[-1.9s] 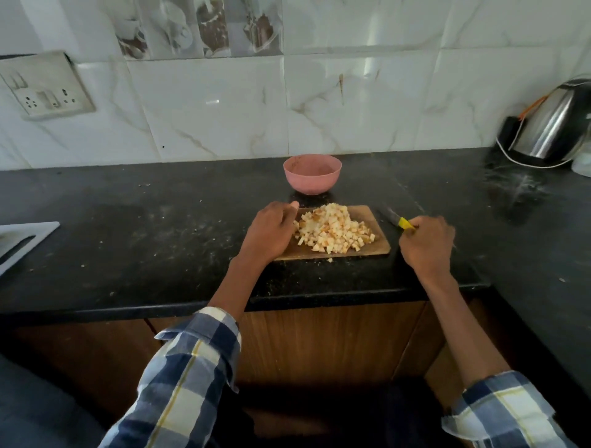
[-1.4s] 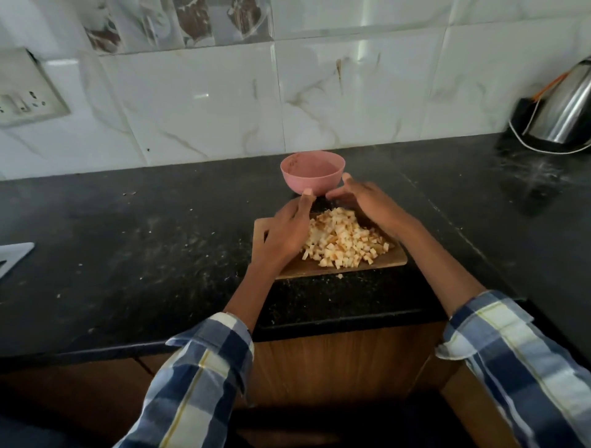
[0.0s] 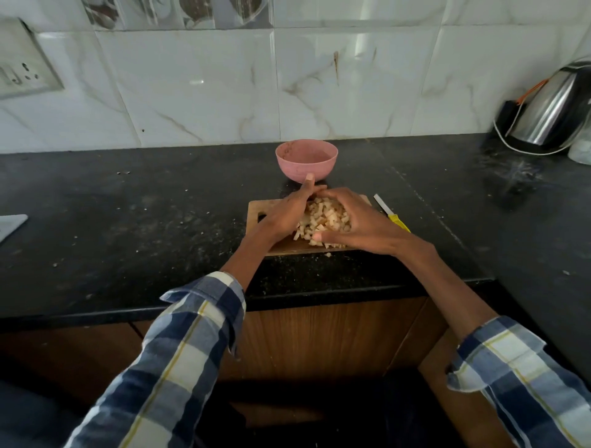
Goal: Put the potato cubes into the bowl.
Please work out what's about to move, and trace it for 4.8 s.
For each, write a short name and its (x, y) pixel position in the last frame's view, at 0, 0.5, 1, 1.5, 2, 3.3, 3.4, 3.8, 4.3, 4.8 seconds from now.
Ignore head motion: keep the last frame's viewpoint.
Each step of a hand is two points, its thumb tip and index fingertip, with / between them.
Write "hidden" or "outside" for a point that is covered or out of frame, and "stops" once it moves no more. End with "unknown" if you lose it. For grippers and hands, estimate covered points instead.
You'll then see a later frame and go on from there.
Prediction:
potato cubes: (323, 220) (322, 220) (317, 215) (324, 192) (326, 186) (335, 172) (332, 162) (324, 223) stops
left hand: (313, 172)/(330, 187) (318, 168)/(322, 177) (311, 166)/(317, 182) (295, 172)/(315, 185) (309, 173)/(320, 182) (297, 176)/(298, 176) (296, 178)/(299, 176) (295, 180)/(301, 166) (297, 179)/(302, 171) (281, 166)/(290, 180)
right hand: (315, 234)/(319, 195) (304, 228)/(299, 197) (304, 213)/(294, 200) (306, 190)/(300, 186) (306, 178)/(303, 180) (320, 150)/(319, 167) (316, 140)/(315, 157) (299, 164)/(298, 164) (308, 147)/(298, 154) (317, 165)/(314, 180)

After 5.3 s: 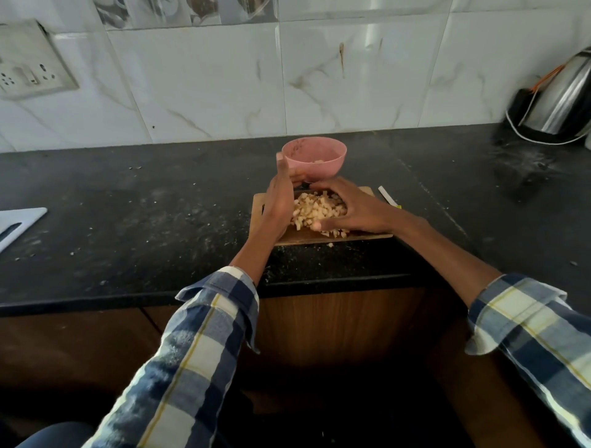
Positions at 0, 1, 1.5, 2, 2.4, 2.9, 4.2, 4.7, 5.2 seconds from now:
potato cubes: (318, 212) (315, 214) (308, 211) (309, 192) (321, 169) (328, 144) (334, 210) stops
left hand: (282, 152)/(306, 172) (298, 168)/(310, 189) (294, 169)/(307, 189) (281, 167)/(298, 179) (280, 163)/(304, 174) (281, 160)/(288, 166) (282, 163)/(292, 164) (282, 164)/(300, 174) (304, 174)/(309, 178)
right hand: (314, 225)/(312, 189) (294, 220)/(287, 193) (289, 213)/(287, 197) (297, 198)/(283, 181) (306, 170)/(302, 175) (317, 129)/(315, 141) (303, 145)/(305, 147) (313, 135)/(312, 133) (326, 178)/(321, 177)

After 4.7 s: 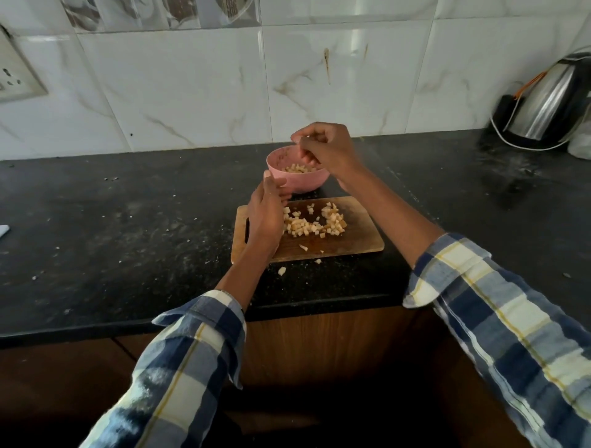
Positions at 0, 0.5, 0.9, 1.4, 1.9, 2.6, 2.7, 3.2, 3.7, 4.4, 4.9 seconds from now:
left hand: (266, 175)/(285, 184) (289, 186)/(295, 190) (291, 275)/(283, 266) (305, 231)/(318, 231) (316, 261)/(328, 257) (316, 259)/(325, 255) (319, 262)/(330, 257) (318, 258)/(323, 260) (311, 259)/(331, 258) (309, 239)/(321, 237) (297, 203)/(297, 207)
right hand: (299, 144)/(297, 142) (312, 190)/(307, 189) (324, 192)/(317, 195) (324, 198)/(315, 203) (324, 196)/(316, 203) (325, 196)/(317, 204) (325, 196)/(317, 203) (325, 196)/(317, 204) (325, 197)/(316, 204) (326, 198)/(317, 205) (335, 193)/(320, 193)

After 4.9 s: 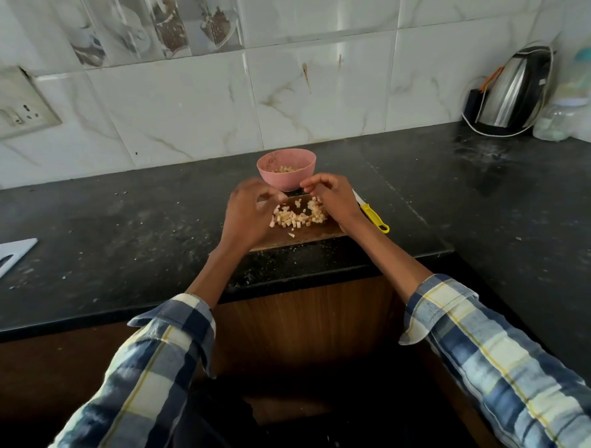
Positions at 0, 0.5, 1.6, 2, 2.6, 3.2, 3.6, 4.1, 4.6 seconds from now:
potato cubes: (299, 216) (275, 213) (275, 224) (276, 223) (293, 173) (279, 165) (284, 166) stops
left hand: (283, 196)/(283, 199) (247, 172)/(266, 184) (247, 174)/(272, 187) (255, 178)/(278, 189) (247, 172)/(274, 185) (249, 176)/(271, 183) (251, 176)/(272, 182) (249, 176)/(272, 183) (240, 169)/(273, 181)
right hand: (317, 186)/(303, 187) (279, 227)/(291, 191) unknown

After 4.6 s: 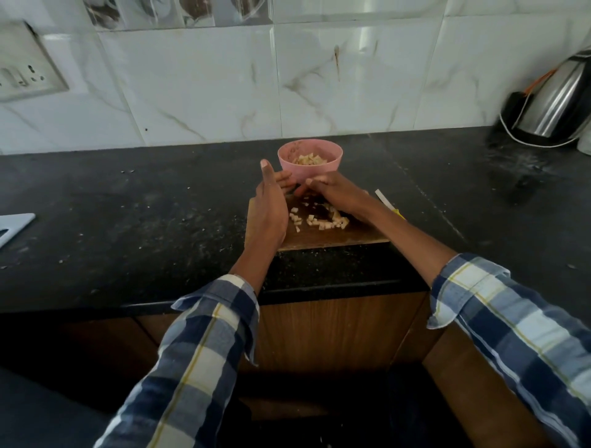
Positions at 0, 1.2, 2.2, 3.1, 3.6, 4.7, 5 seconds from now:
left hand: (264, 159)/(297, 175) (258, 166)/(294, 176) (260, 163)/(299, 177) (254, 166)/(292, 175) (258, 161)/(295, 173) (265, 167)/(287, 172) (266, 166)/(287, 172)
right hand: (308, 180)/(298, 196) (325, 187)/(305, 193) (287, 228)/(295, 197) (288, 216)/(290, 218) (309, 168)/(306, 183) (296, 130)/(307, 136) (317, 139)/(303, 132)

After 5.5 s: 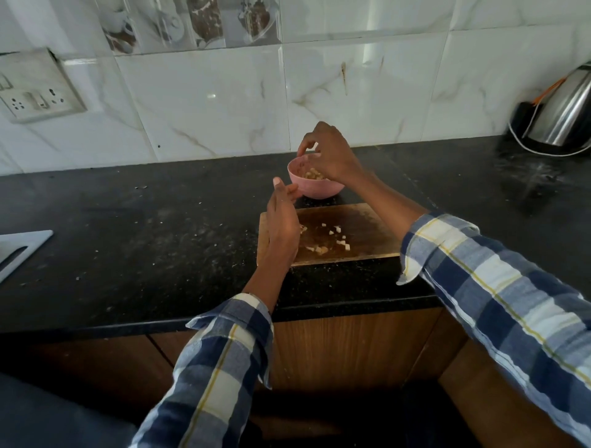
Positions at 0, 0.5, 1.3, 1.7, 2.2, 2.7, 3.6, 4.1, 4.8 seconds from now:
left hand: (275, 180)/(300, 185) (268, 179)/(301, 185) (338, 218)/(336, 210) (341, 220)/(337, 208) (318, 194)/(326, 196) (309, 189)/(332, 199) (304, 191)/(328, 201) (290, 192)/(317, 196) (275, 203)/(302, 196)
right hand: (310, 159)/(302, 157) (307, 227)/(298, 230) (337, 178)/(325, 196) (343, 176)/(328, 193) (336, 193)/(338, 212) (334, 246)/(335, 229) (318, 233)/(307, 217) (316, 227)/(307, 218) (297, 212)/(289, 209)

